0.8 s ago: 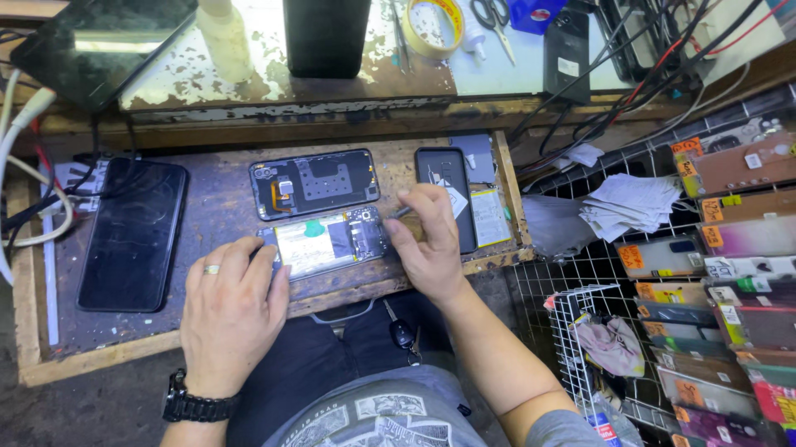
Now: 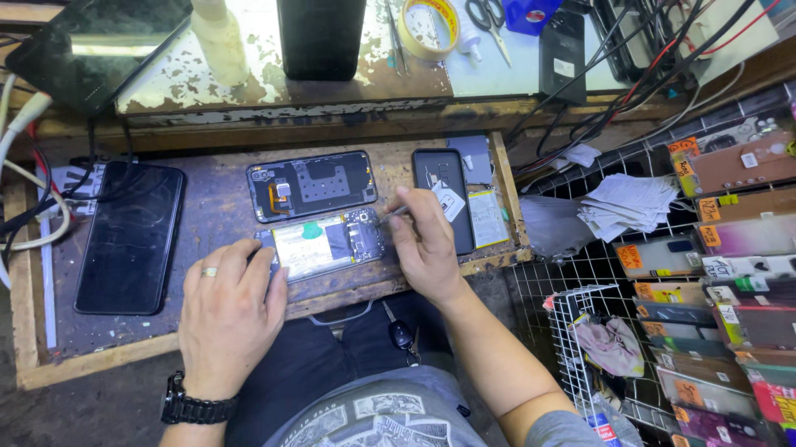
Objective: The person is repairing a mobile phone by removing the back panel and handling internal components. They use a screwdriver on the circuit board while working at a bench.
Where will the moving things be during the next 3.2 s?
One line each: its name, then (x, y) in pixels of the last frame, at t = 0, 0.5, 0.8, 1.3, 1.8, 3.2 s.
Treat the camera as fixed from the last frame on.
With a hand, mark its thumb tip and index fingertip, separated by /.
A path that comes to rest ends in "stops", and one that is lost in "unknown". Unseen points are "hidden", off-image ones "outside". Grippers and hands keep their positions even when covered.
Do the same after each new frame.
small metal screwdriver: (396, 214) (400, 213) (393, 220) (393, 218) (399, 215) (421, 210)
left hand: (284, 273)/(268, 250) (285, 272)/(269, 251) (285, 273)/(268, 252) (285, 273)/(269, 252) (288, 273)/(273, 247) (332, 254)/(321, 220)
right hand: (397, 220)/(403, 188) (403, 220)/(416, 183) (389, 226)/(395, 198) (390, 224)/(395, 194) (400, 223)/(409, 184) (421, 224)/(437, 186)

